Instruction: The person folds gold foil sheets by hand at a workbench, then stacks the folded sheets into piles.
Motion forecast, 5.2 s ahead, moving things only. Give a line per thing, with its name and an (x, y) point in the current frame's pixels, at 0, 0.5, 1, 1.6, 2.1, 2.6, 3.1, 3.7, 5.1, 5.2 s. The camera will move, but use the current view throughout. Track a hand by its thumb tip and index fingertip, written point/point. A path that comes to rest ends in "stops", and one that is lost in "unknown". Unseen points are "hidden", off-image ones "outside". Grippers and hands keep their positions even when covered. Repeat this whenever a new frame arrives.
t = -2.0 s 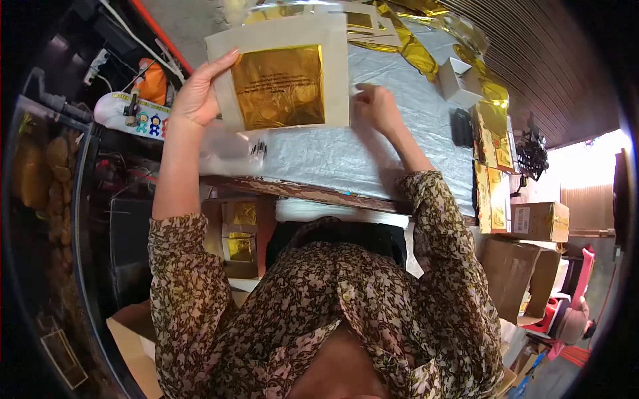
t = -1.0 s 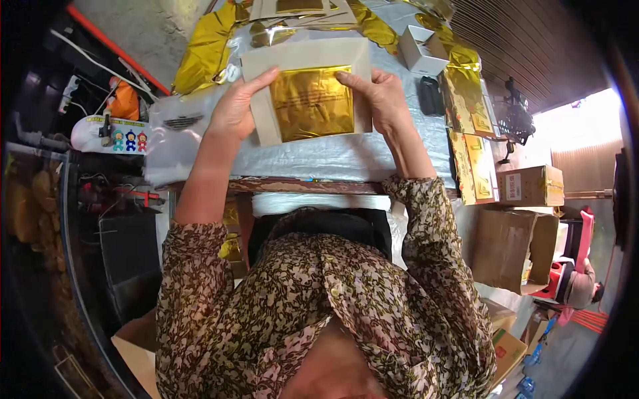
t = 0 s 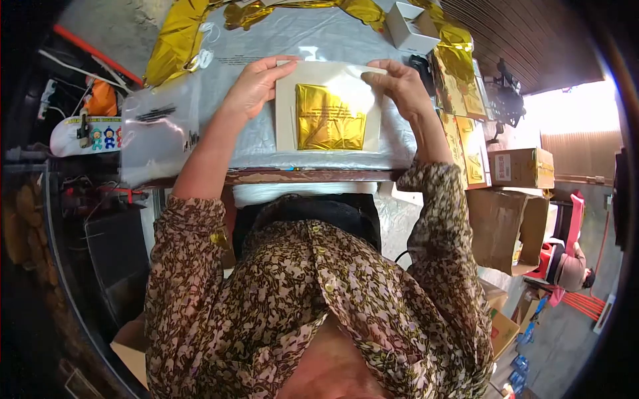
left hand: (293, 63)/(299, 61) (294, 77)/(294, 63) (319, 107)/(323, 90) (317, 108)/(325, 86) (319, 108)/(323, 88) (318, 109)/(323, 86) (318, 110)/(322, 88) (318, 108)/(318, 90) (307, 107)/(308, 83) (310, 106)/(309, 82)
right hand: (367, 76)/(368, 69) (360, 85)/(362, 80) (354, 109)/(348, 94) (369, 88)/(363, 70) (343, 70)/(340, 56) (333, 71)/(332, 62) (337, 81)/(336, 75) (343, 89)/(334, 83) (308, 110)/(320, 83) (316, 108)/(331, 83)

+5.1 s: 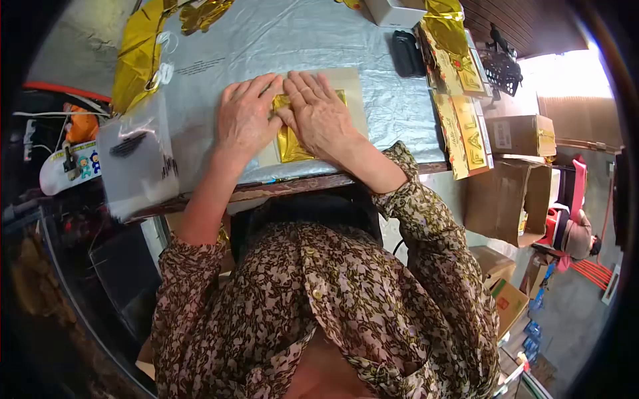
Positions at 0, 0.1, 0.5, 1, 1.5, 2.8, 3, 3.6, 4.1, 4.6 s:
gold foil on card in a clear plastic bag: (310, 118) (310, 118) (310, 118) (310, 118) (310, 118) (281, 97) (278, 95) (268, 71) (282, 106) (277, 157)
left hand: (280, 109)/(278, 82) (283, 108)/(278, 81) (285, 109)/(269, 81) (276, 113)/(255, 78) (258, 78)/(248, 74) (228, 65)/(246, 65) (231, 67)/(250, 68) (230, 89)/(240, 77) (233, 115)/(241, 99) (197, 94)/(229, 83)
right hand: (282, 112)/(292, 79) (290, 109)/(304, 77) unknown

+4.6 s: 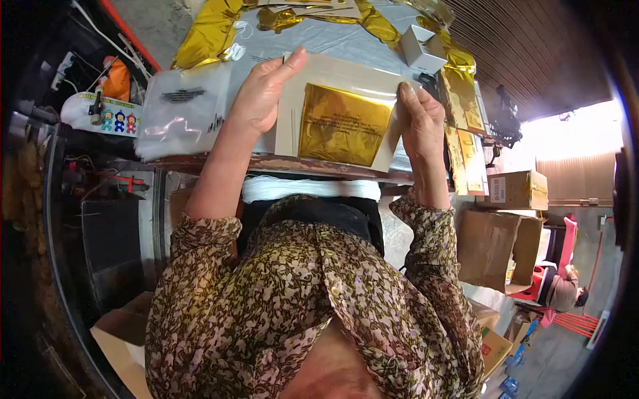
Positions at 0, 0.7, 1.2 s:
gold foil on card in a clear plastic bag: (341, 117) (301, 149) (250, 157)
left hand: (302, 54)/(317, 61) (243, 61)/(264, 58) (193, 95)/(213, 92)
right hand: (403, 89)/(392, 86) (373, 117)/(378, 120) (318, 108)/(319, 117)

